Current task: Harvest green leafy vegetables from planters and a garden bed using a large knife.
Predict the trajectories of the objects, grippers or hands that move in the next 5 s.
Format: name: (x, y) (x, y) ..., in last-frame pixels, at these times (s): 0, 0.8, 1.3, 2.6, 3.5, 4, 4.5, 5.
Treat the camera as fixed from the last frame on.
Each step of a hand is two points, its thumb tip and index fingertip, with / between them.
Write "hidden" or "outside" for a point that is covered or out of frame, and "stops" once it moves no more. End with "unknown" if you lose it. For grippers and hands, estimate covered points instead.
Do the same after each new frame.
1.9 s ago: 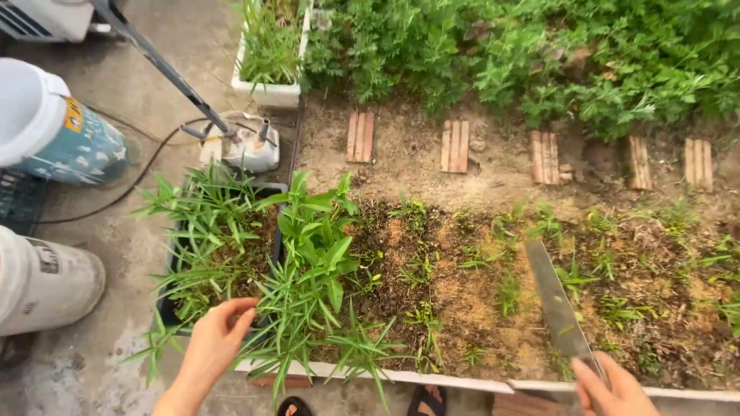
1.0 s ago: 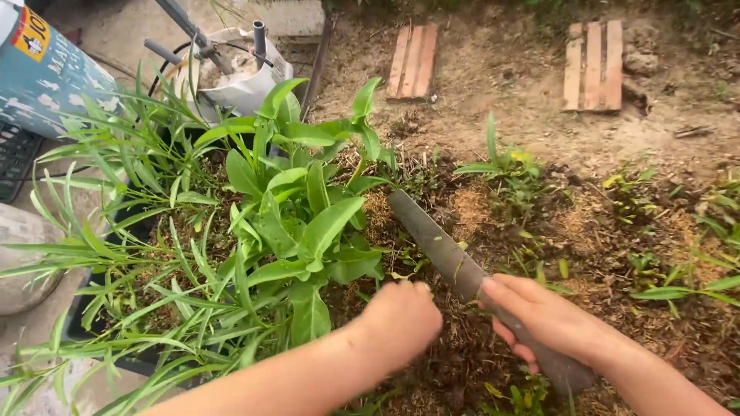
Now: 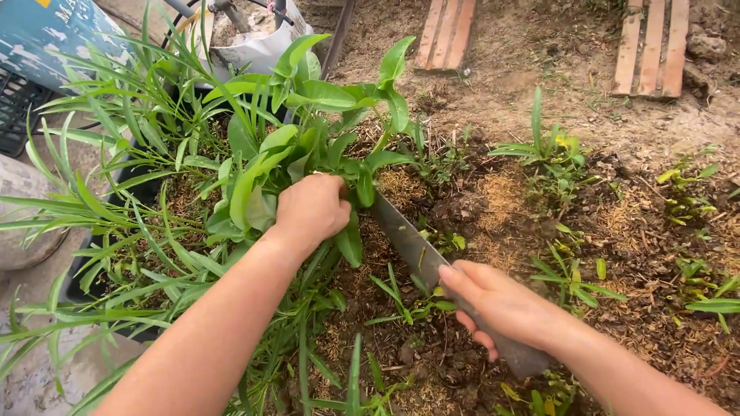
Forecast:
large knife: (445, 277) (426, 281) (418, 279) (408, 276) (396, 276) (425, 295) (410, 276) (389, 271)
bunch of leafy greens: (272, 179) (261, 172) (254, 173) (236, 179) (253, 183) (156, 151) (198, 196) (198, 192)
left hand: (344, 205)/(339, 199) (321, 215)/(321, 202) (328, 210)/(329, 198) (324, 196)/(327, 194) (344, 201)/(330, 195) (284, 196)/(278, 195) (297, 197)/(299, 196) (302, 200)/(301, 193)
right hand: (438, 268)/(447, 296) (427, 277)/(433, 301) (417, 274)/(424, 298) (410, 265)/(413, 296) (400, 264)/(403, 293) (425, 289)/(434, 317) (411, 273)/(417, 302) (389, 261)/(391, 288)

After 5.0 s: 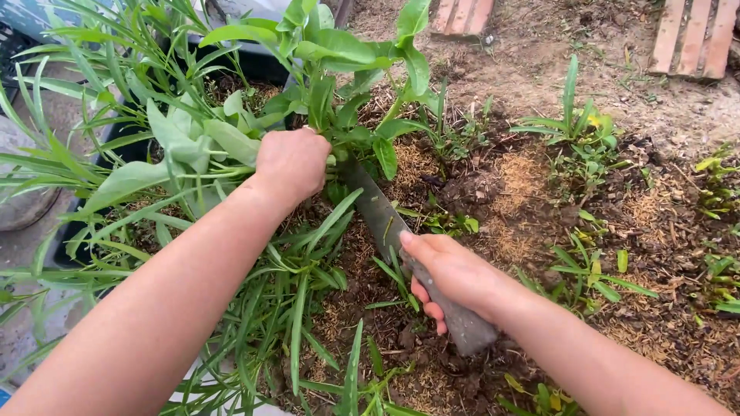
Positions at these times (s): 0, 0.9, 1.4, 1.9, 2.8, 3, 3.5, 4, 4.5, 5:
large knife: (402, 248) (385, 253) (380, 236) (426, 257) (362, 230) (365, 251) (398, 244) (379, 238) (367, 242) (404, 234)
bunch of leafy greens: (202, 156) (218, 141) (212, 155) (97, 120) (209, 170) (174, 160) (219, 140) (211, 165) (222, 195) (167, 173)
left hand: (311, 171)/(310, 164) (327, 177)/(321, 175) (316, 185)/(316, 178) (237, 122)/(227, 119) (312, 185)/(313, 180) (291, 151)/(284, 144) (323, 164)/(323, 167) (319, 183)/(315, 169) (315, 166)/(310, 165) (324, 169)/(301, 159)
right hand: (403, 237)/(403, 267) (393, 242)/(390, 279) (381, 230)/(380, 265) (426, 253)/(424, 288) (354, 212)/(361, 242) (368, 245)/(379, 276) (404, 233)/(408, 270) (385, 230)/(388, 266) (369, 232)/(375, 264) (407, 224)/(405, 261)

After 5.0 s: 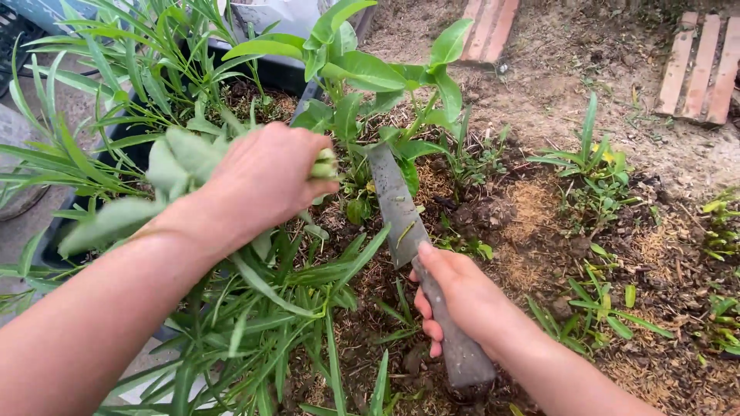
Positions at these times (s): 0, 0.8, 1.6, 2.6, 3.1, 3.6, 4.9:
large knife: (416, 254) (415, 275) (402, 248) (427, 287) (488, 325) (496, 276) (485, 201)
bunch of leafy greens: (179, 179) (268, 101) (259, 106) (196, 72) (286, 32) (365, 67) (334, 59)
left hand: (339, 184)/(315, 172) (388, 109)/(381, 84) (356, 149)/(361, 143) (335, 122)/(331, 102) (422, 100)/(416, 102) (438, 157)/(447, 151) (406, 128)/(398, 129)
right hand: (420, 245)/(415, 282) (417, 262)/(416, 298) (403, 242)/(399, 267) (428, 279)/(429, 306) (508, 326)/(509, 348) (509, 267)/(492, 297) (481, 210)/(510, 212)

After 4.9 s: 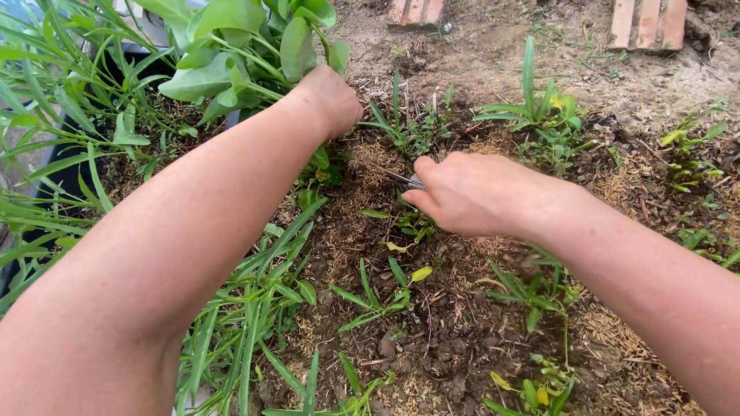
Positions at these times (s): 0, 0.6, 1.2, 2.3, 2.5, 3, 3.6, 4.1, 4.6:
large knife: (412, 183) (385, 182) (357, 178) (443, 223) (428, 252) (488, 307) (411, 377) (353, 360) (322, 329)
bunch of leafy greens: (249, 55) (260, 61) (207, 73) (73, 154) (34, 169) (104, 200) (133, 251) (125, 288) (129, 304)
left hand: (341, 117)/(336, 119) (344, 127)/(337, 126) (317, 130)/(318, 129) (221, 105)/(195, 58) (198, 103)/(176, 55) (311, 229)/(316, 224) (289, 266)/(288, 266) (268, 280)/(267, 269) (274, 287)/(259, 272)
right hand: (407, 194)/(441, 190) (392, 202)/(422, 193) (382, 192)/(389, 192) (454, 244)/(464, 262) (446, 273)/(452, 287) (507, 326)/(512, 339) (417, 380)/(424, 407) (358, 351)/(355, 382) (326, 328)/(328, 354)

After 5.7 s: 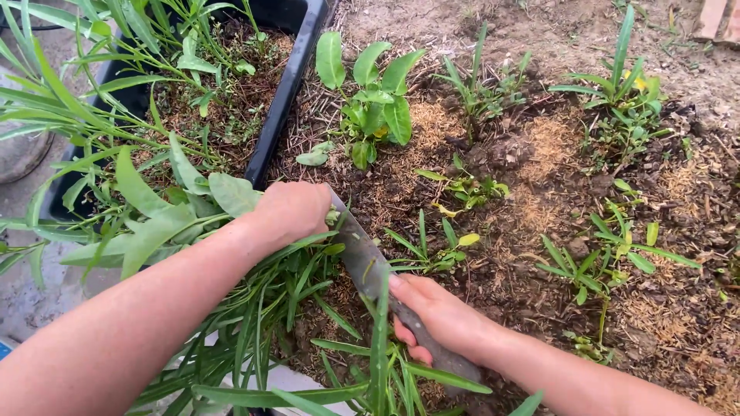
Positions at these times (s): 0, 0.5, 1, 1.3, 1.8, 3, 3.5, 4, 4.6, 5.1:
large knife: (384, 287) (397, 280) (399, 289) (385, 268) (378, 275) (421, 281) (416, 307) (378, 287) (412, 281) (444, 269)
bunch of leafy greens: (191, 225) (153, 225) (177, 229) (181, 234) (209, 272) (184, 269) (190, 259) (190, 273) (103, 230) (178, 248)
left hand: (319, 232)/(313, 217) (309, 217)/(290, 199) (296, 229)/(294, 219) (303, 233)/(307, 221) (301, 211)/(285, 212) (315, 239)/(296, 228) (313, 257)/(301, 242) (303, 210)/(291, 203) (253, 223)/(241, 209) (343, 265)/(325, 239)
right hand: (392, 278)/(390, 308) (406, 275)/(399, 296) (406, 285)/(411, 311) (386, 262)/(391, 287) (386, 266)/(389, 291) (422, 278)/(432, 304) (428, 307)/(431, 331) (384, 283)/(391, 308) (416, 278)/(418, 300) (458, 275)/(456, 295)

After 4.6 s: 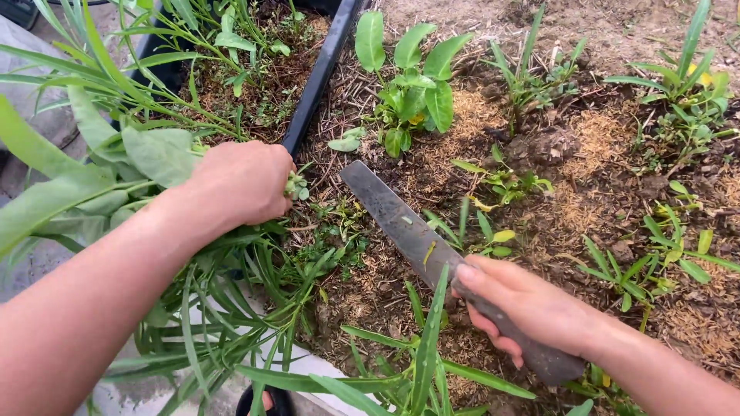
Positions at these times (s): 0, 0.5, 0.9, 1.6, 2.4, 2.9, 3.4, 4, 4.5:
large knife: (449, 272) (484, 262) (568, 356) (532, 400) outside (500, 403) outside outside (520, 415)
bunch of leafy greens: (139, 202) (216, 224) (323, 288) (321, 311) (297, 355) (312, 363) (297, 373) (297, 384) (302, 383)
left hand: (285, 204)/(273, 188) (378, 251)/(359, 224) (438, 342)/(432, 327) (433, 347)/(416, 330) (431, 389)/(400, 369) (439, 370)/(435, 356) (421, 402)/(405, 389) (425, 405)/(404, 399) outside/(423, 413)
right hand: (455, 269)/(453, 291) (500, 268)/(494, 289) (593, 364)/(590, 379) (545, 393)/outside outside (510, 404)/outside outside outside outside

